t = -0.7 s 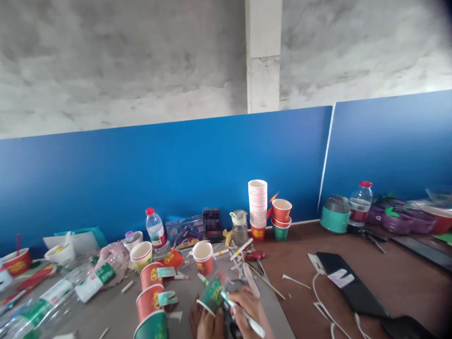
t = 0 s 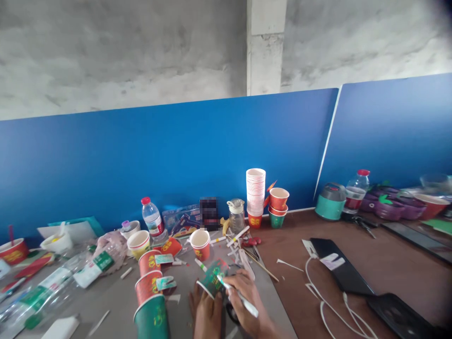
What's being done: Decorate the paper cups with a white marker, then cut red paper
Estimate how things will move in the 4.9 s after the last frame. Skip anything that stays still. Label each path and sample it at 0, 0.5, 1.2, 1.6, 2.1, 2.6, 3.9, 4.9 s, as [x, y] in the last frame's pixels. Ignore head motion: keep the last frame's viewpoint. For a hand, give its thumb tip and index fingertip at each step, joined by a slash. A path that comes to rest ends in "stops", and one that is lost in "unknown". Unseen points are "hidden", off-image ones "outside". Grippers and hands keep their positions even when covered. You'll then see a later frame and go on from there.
white marker with teal tip: [238, 296] [244, 282] [244, 284] [244, 286] [242, 288] [240, 292] [241, 294] [238, 297]
right hand: [233, 283]/[224, 280] [236, 278]/[227, 277] [237, 278]/[229, 275] [236, 280]/[228, 277] [236, 281]/[228, 277] [235, 280]/[227, 278] [231, 289]/[222, 293] [229, 293]/[221, 300]

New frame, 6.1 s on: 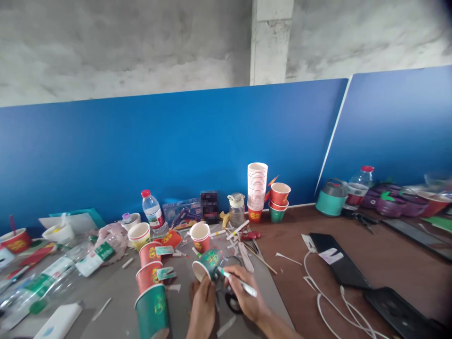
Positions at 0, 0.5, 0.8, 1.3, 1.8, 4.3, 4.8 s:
white marker with teal tip: [239, 282] [234, 292] [234, 290] [240, 276] [234, 291] hidden hidden
right hand: [228, 278]/[221, 282] [227, 280]/[218, 281] [229, 277]/[221, 275] [231, 274]/[223, 270] [228, 277]/[220, 273] unknown

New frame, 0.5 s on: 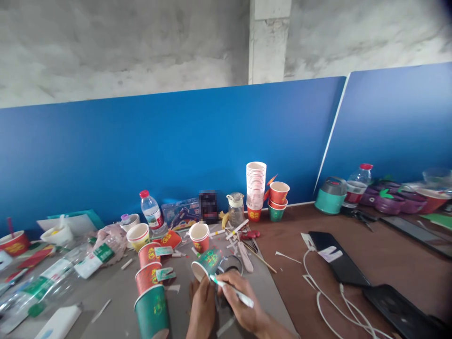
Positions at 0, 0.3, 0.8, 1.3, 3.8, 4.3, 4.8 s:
white marker with teal tip: [233, 291] [233, 290] [239, 275] [233, 290] hidden hidden [224, 289]
right hand: [226, 279]/[217, 280] [228, 276]/[220, 274] [230, 273]/[222, 270] [227, 277]/[219, 273] unknown

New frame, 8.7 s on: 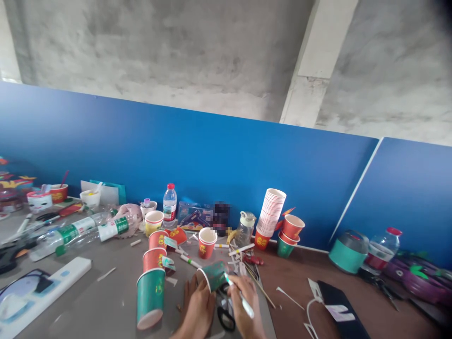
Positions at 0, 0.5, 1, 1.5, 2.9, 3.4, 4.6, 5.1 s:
white marker with teal tip: [239, 295] [240, 290] [234, 298] [236, 295] [229, 306] [229, 301] [230, 304] [229, 309]
right hand: [233, 285]/[226, 280] [234, 283]/[227, 280] [230, 287]/[224, 280] [232, 291]/[223, 286] [223, 299]/[214, 295] [223, 298]/[212, 294] [221, 297]/[214, 295] [221, 298]/[214, 298]

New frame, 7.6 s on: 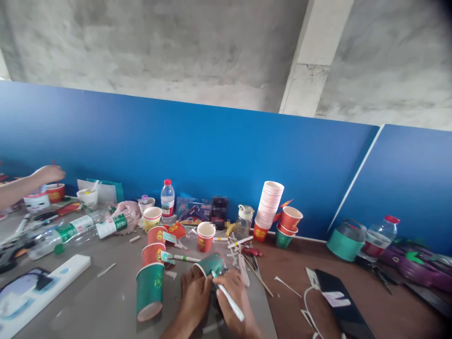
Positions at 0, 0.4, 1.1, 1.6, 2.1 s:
white marker with teal tip: [228, 297] [228, 294] [230, 291] [238, 282] [233, 285]
left hand: [207, 275]/[211, 282] [209, 283]/[213, 273] stops
right hand: [221, 287]/[213, 284] [223, 284]/[215, 280] [225, 281]/[218, 278] [229, 277]/[224, 271] [226, 279]/[220, 274]

